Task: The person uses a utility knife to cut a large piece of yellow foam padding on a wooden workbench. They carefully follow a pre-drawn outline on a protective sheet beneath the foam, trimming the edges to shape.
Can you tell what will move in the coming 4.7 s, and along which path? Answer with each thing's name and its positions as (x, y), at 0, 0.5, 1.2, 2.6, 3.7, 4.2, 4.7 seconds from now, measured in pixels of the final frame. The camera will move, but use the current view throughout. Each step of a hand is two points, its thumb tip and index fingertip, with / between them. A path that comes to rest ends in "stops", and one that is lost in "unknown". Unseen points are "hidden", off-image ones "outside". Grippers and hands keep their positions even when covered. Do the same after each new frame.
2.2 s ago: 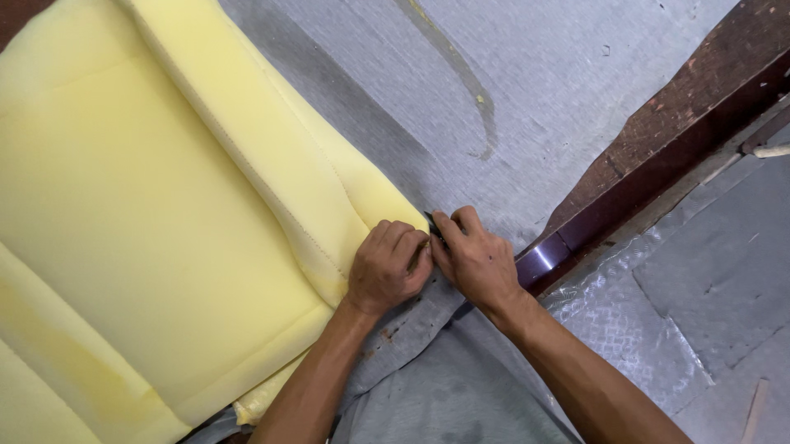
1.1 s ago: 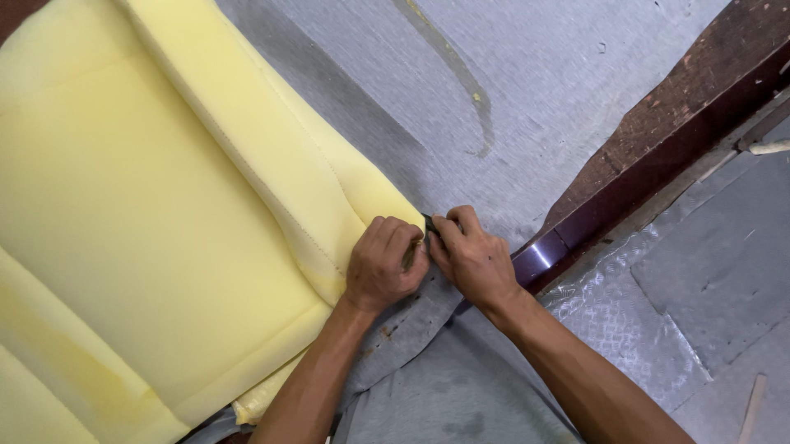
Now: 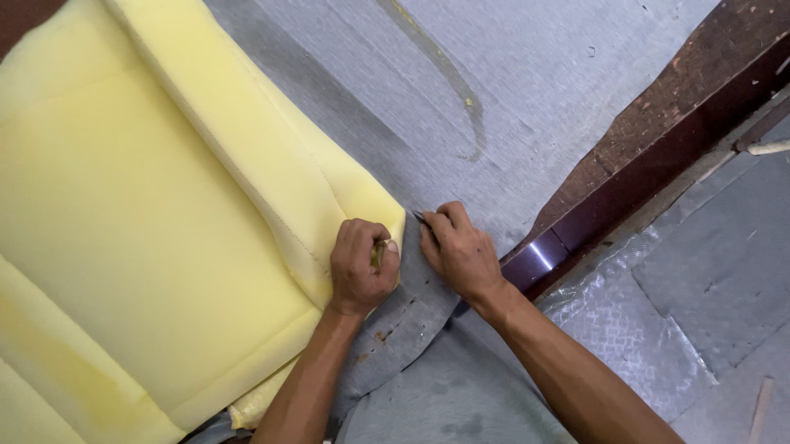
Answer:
yellow foam padding: (154, 228) (146, 236) (129, 243) (125, 242) (121, 253) (112, 259) (113, 254)
black thread snips: (423, 222) (409, 212) (425, 223) (389, 204) (429, 203) (399, 213) (384, 203)
left hand: (390, 241)/(385, 237) (397, 246)/(392, 242) (369, 252)/(365, 249) (377, 285)/(372, 286) (381, 221)/(375, 194) (364, 229)/(364, 206) (369, 238)/(363, 228)
right hand: (420, 228)/(426, 214) (405, 222)/(412, 203) (415, 226)/(422, 209) (383, 211)/(390, 193) (420, 213)/(430, 179) (397, 224)/(396, 190) (380, 211)/(381, 177)

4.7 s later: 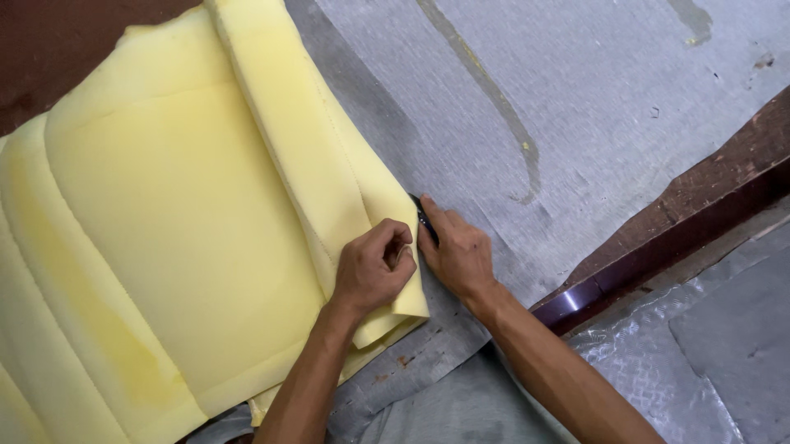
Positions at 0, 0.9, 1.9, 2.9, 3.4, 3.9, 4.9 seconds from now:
yellow foam padding: (185, 234) (181, 235) (182, 234) (187, 233) (185, 238) (189, 247) (178, 252)
black thread snips: (425, 220) (424, 222) (416, 205) (404, 190) (405, 191) (396, 184) (427, 191)
left hand: (408, 250)/(403, 240) (390, 255)/(382, 250) (381, 264)/(372, 262) (376, 275)/(368, 277) (378, 285)/(368, 290) (386, 295)/(380, 299) (364, 201)/(356, 178)
right hand: (420, 227)/(425, 195) (418, 228)/(424, 198) (409, 209)/(415, 186) (401, 197)/(406, 173) (400, 200)/(409, 172) (391, 193)/(398, 169) (417, 198)/(429, 172)

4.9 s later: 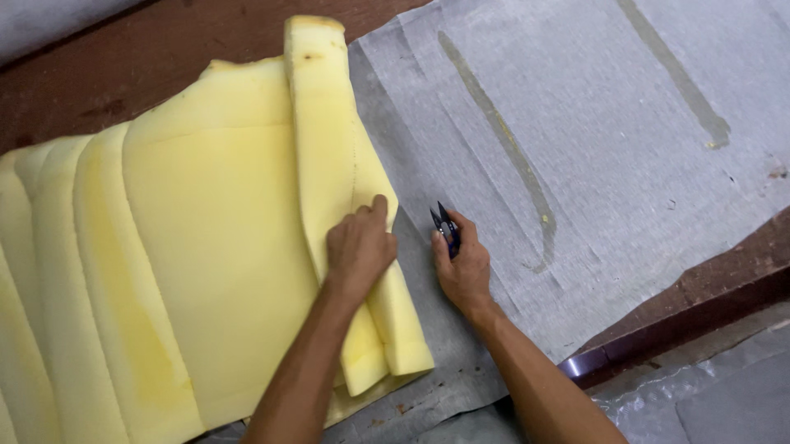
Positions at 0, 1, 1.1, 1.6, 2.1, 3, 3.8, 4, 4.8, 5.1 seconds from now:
yellow foam padding: (216, 259) (218, 256) (219, 256) (219, 256) (218, 258) (215, 261) (220, 268) (215, 270) (203, 272) (202, 276)
black thread snips: (447, 231) (406, 206) (406, 207) (407, 203) (405, 194) (402, 193) (401, 193) (400, 191) (394, 191) (391, 189)
left hand: (387, 233)/(382, 211) (384, 244)/(386, 227) (384, 244)/(384, 229) (366, 243)/(360, 224) (371, 247)/(366, 230) (356, 253)/(352, 239) (384, 248)/(390, 225) (405, 211)/(387, 212) (362, 214)/(363, 198) (363, 219)/(364, 202)
right hand: (437, 236)/(451, 213) (403, 212)/(408, 185) (403, 213)/(408, 187) (406, 213)/(410, 191) (399, 203)/(408, 176) (396, 202)/(405, 175) (396, 201)/(402, 177) (395, 201)/(402, 176) (391, 201)/(397, 176) (386, 197)/(394, 173)

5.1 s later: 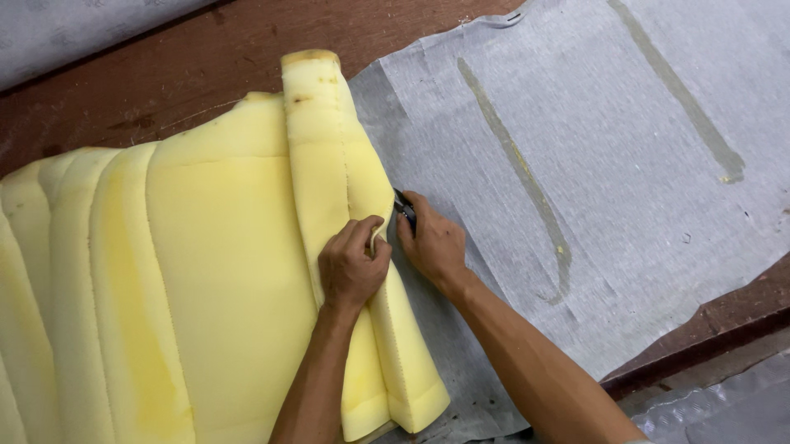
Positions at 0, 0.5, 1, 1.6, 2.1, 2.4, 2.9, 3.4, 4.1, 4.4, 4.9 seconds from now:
black thread snips: (405, 208) (399, 199) (397, 195) (398, 199) (396, 197) (410, 206) (439, 219) (401, 199) (390, 190) (395, 191) (390, 178)
left hand: (376, 238)/(378, 221) (368, 240)/(370, 224) (369, 246)/(375, 231) (348, 244)/(350, 232) (369, 253)/(375, 234) (380, 236)/(388, 206) (376, 194)/(368, 180) (372, 197)/(370, 188) (372, 198)/(370, 191) (360, 195)/(360, 182) (361, 200)/(361, 187)
right hand: (399, 216)/(408, 192) (397, 206)/(402, 190) (389, 202)/(400, 182) (394, 205)/(400, 187) (388, 204)/(399, 183) (404, 213)/(413, 191) (431, 224)/(443, 202) (400, 208)/(406, 185) (388, 195)/(395, 181) (391, 198)/(401, 179) (385, 186)/(394, 167)

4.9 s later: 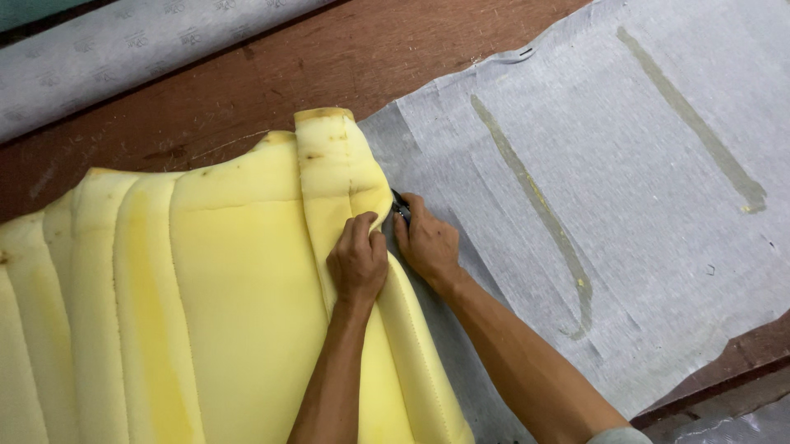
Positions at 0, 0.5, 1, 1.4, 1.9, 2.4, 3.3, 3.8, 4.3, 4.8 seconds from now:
yellow foam padding: (222, 327) (225, 323) (225, 322) (220, 318) (221, 316) (222, 312) (209, 314) (199, 313) (197, 311) (194, 306)
black thread snips: (401, 208) (411, 212) (399, 200) (414, 202) (407, 201) (398, 191) (423, 204) (412, 212) (378, 195) (376, 195)
left hand: (372, 230)/(373, 217) (363, 231)/(365, 217) (363, 234)/(365, 220) (351, 236)/(350, 223) (354, 237)/(353, 223) (358, 242)/(358, 230) (381, 220)/(376, 210) (342, 187)/(343, 176) stops
right hand: (396, 216)/(405, 198) (405, 219)/(417, 199) (396, 207)/(405, 188) (407, 208)/(417, 188) (400, 209)/(409, 188) (392, 198)/(401, 178) (413, 209)/(429, 190) (404, 217)/(418, 196) (371, 200)/(377, 180) (371, 202)/(379, 181)

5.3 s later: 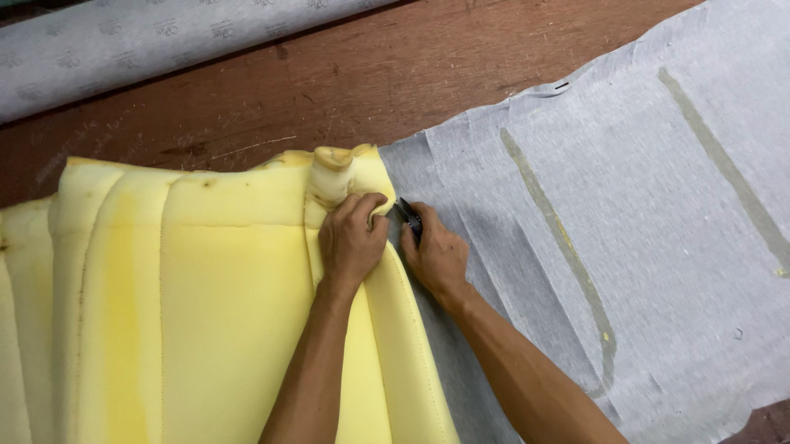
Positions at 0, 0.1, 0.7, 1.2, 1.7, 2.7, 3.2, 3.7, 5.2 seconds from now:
black thread snips: (411, 221) (411, 221) (401, 205) (405, 208) (405, 211) (427, 221) (419, 210) (408, 201) (407, 199)
left hand: (376, 214)/(382, 199) (377, 215)/(382, 199) (383, 218)/(386, 202) (364, 215)/(375, 198) (366, 218)/(377, 202) (388, 194)/(384, 189) (391, 190)/(383, 196) (391, 187)/(382, 193) (384, 186)/(377, 190)
right hand: (405, 225)/(415, 205) (404, 225)/(415, 205) (396, 211)/(407, 195) (402, 216)/(409, 202) (400, 219)/(412, 200) (416, 225)/(432, 204) (410, 216)/(422, 196) (402, 205)/(408, 191) (401, 205)/(411, 187)

